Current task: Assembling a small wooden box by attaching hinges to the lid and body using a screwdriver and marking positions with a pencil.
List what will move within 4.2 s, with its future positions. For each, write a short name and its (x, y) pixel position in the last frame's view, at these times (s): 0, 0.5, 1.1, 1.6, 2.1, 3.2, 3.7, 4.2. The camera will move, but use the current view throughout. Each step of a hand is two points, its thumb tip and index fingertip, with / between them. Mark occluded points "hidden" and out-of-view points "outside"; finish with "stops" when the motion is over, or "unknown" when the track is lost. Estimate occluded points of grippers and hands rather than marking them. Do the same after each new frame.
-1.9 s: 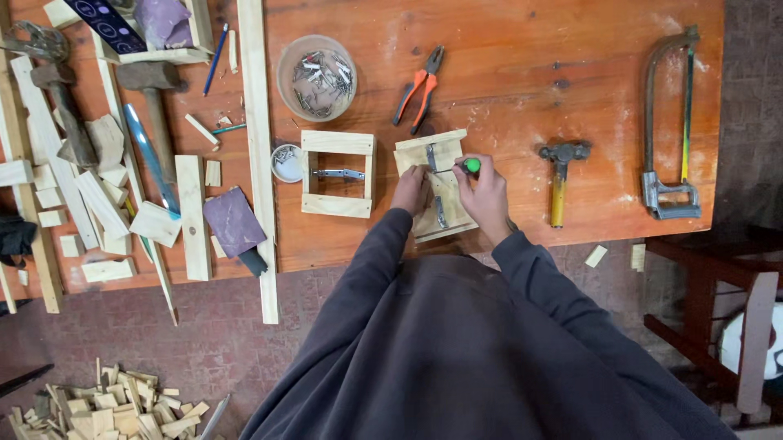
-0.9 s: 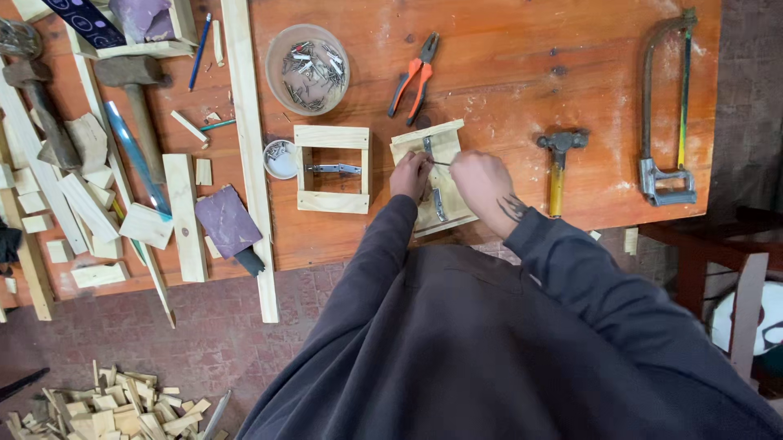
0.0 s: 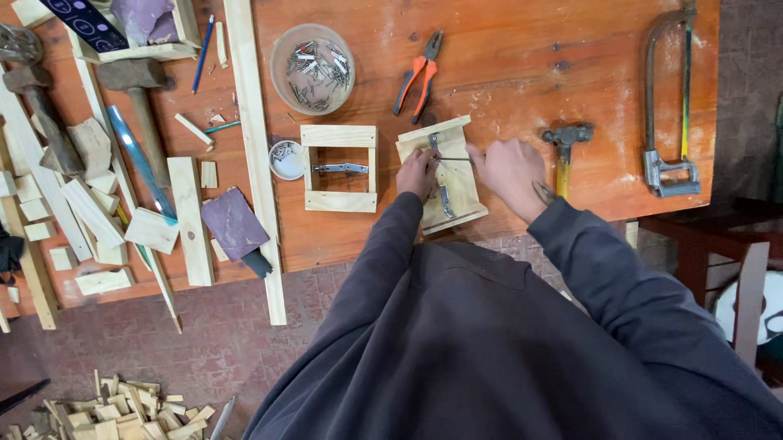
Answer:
screwdriver with green and black handle: (464, 159) (450, 163) (446, 163) (451, 163) (458, 160) (511, 187) (474, 192) (478, 190)
left hand: (437, 163)/(438, 157) (435, 162)/(435, 158) (437, 160)/(438, 157) (438, 160)/(439, 158) (436, 160)/(439, 158) (273, 159)/(267, 167) (326, 170)/(324, 173) (440, 197)/(439, 187)
right hand: (468, 150)/(493, 167) (459, 176)/(440, 159) (460, 176)/(454, 175) (462, 169)/(454, 154) (469, 174)/(456, 163) (510, 186)/(524, 176) (471, 197)/(477, 185) (474, 198)/(481, 184)

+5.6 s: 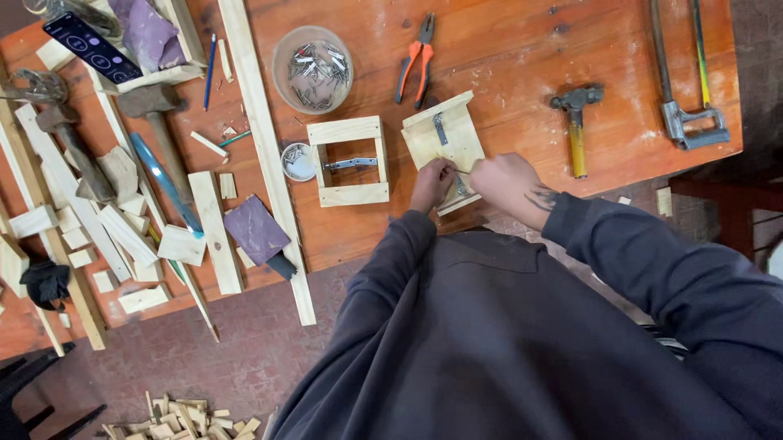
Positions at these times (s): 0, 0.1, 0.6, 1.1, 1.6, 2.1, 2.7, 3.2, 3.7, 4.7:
screwdriver with green and black handle: (466, 172) (463, 174) (467, 173) (482, 168) (482, 170) (483, 171) (464, 169) (466, 156) (474, 171) (511, 163)
left hand: (456, 176)/(455, 170) (456, 176)/(455, 170) (455, 175)/(455, 170) (456, 175)/(454, 169) (456, 174)/(455, 168) (456, 174)/(457, 168) (455, 176)/(456, 169) (457, 175)/(456, 170) (451, 174)/(455, 171) (288, 159)/(276, 156)
right hand: (478, 182)/(487, 186) (480, 180)/(479, 185) (477, 183)/(473, 180) (479, 175)/(485, 163) (480, 176)/(486, 166) (483, 177)/(487, 168) (472, 169)/(476, 174) (476, 182)/(458, 161) (491, 176)/(491, 178) (506, 169)/(519, 156)

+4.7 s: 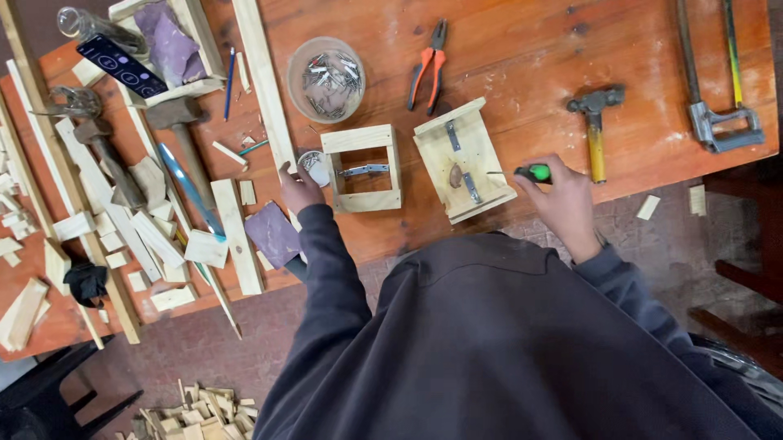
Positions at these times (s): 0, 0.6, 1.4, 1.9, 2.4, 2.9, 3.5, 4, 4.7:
screwdriver with green and black handle: (517, 172) (495, 187) (495, 193) (491, 192) (484, 193) (476, 194) (486, 199) (475, 197) (478, 196)
left hand: (300, 166)/(289, 163) (464, 192)/(470, 183) (469, 191)/(473, 187) stops
right hand: (512, 178)/(525, 165) (492, 193)/(499, 181) (492, 199)/(497, 189) (494, 194)/(512, 204) (467, 221)/(459, 195) (488, 205)/(488, 206) (496, 209)/(508, 214) (468, 216)/(477, 196) (482, 207)/(476, 199)

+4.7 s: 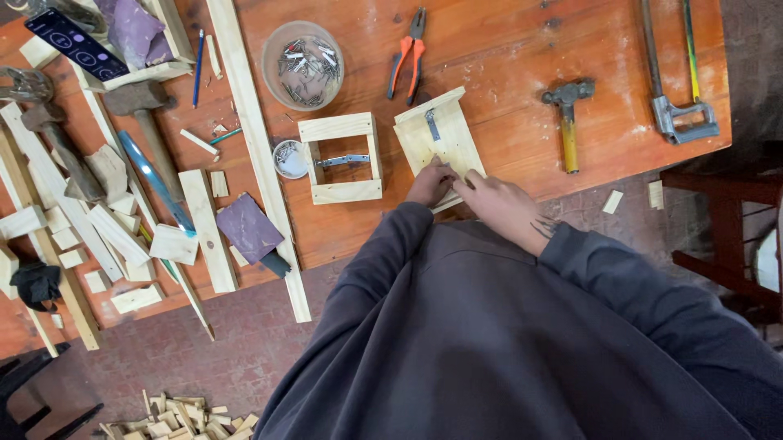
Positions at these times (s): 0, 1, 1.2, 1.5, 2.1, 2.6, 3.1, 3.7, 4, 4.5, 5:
screwdriver with green and black handle: (465, 182) (527, 156) (538, 162) (533, 168) (522, 153) (476, 128) (461, 112) (461, 113) (458, 125) (448, 135) (437, 135)
wooden lid panel with metal hinges: (440, 149) (446, 151) (449, 148) (452, 147) (450, 147) (450, 147) (446, 146) (442, 149) (440, 159) (440, 163) (435, 168)
left hand: (453, 181)/(458, 178) (450, 184)/(452, 184) (445, 181)/(448, 181) (438, 183)/(435, 181) (283, 158)/(279, 163) (415, 156)/(418, 142) (433, 139)/(429, 124) (434, 137)/(428, 123) (436, 143)/(433, 141) (444, 151)/(442, 139) (441, 146)/(441, 136)
right hand: (469, 194)/(463, 186) (533, 167)/(537, 159) (542, 169)/(545, 166) (539, 176)/(540, 173) (515, 159)/(527, 147) (471, 131)/(481, 121) (457, 115)/(464, 107) (459, 116)/(466, 108) (456, 127)/(469, 120) (464, 139)/(470, 147) (457, 138)/(450, 143)

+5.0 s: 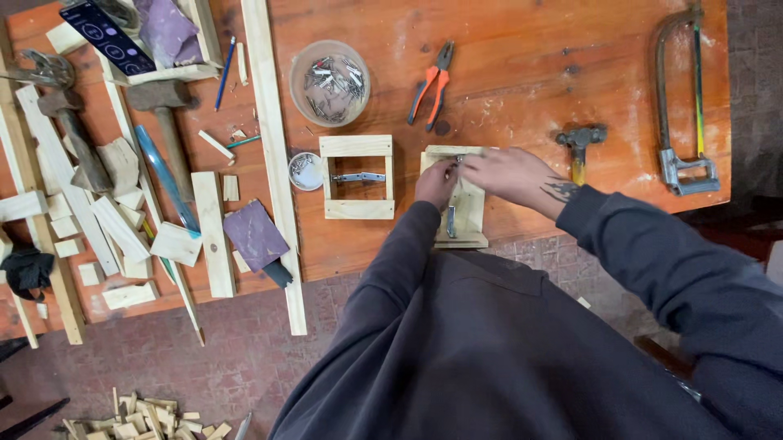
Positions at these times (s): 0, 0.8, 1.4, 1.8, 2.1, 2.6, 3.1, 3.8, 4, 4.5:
screwdriver with green and black handle: (461, 165) (470, 162) (478, 169) (477, 168) (474, 162) (480, 166) (512, 176) (538, 189) (525, 177) (530, 170)
left hand: (456, 173)/(457, 163) (456, 173)/(456, 162) (454, 170)/(456, 163) (455, 171)/(455, 164) (453, 170)/(453, 163) (454, 167)/(453, 162) (451, 167)/(451, 162) (454, 166)/(446, 167) (359, 162)/(359, 162) (262, 161)/(256, 149)
right hand: (481, 170)/(474, 174) (468, 178)/(486, 159) (473, 179)/(494, 166) (487, 175)/(479, 174) (484, 176)/(473, 167) (485, 182)/(479, 172) (525, 183)/(523, 183) (536, 206)/(541, 209) (521, 201)/(532, 196) (535, 199)/(546, 195)

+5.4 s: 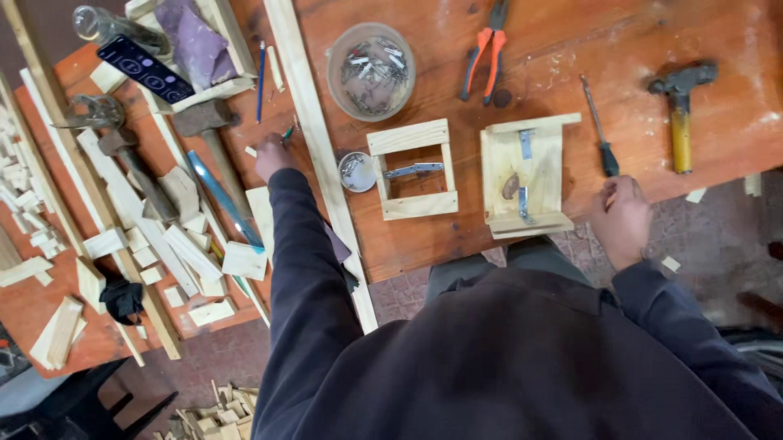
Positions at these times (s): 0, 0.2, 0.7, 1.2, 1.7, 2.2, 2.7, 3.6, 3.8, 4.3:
short teal pencil: (288, 134) (291, 138) (411, 149) (591, 164) (565, 145) (564, 140) (563, 131) stops
left hand: (286, 141)/(282, 143) (293, 144)/(284, 150) (349, 155)/(346, 149) (529, 191)/(525, 166) (514, 180)/(519, 165) (516, 188)/(508, 168) (507, 190)/(507, 166) stops
right hand: (605, 194)/(608, 188) (603, 194)/(609, 186) (572, 196)/(570, 177) (544, 167)/(562, 179) (533, 145)/(542, 142) (531, 146)/(544, 138) (540, 137)/(545, 139) stops

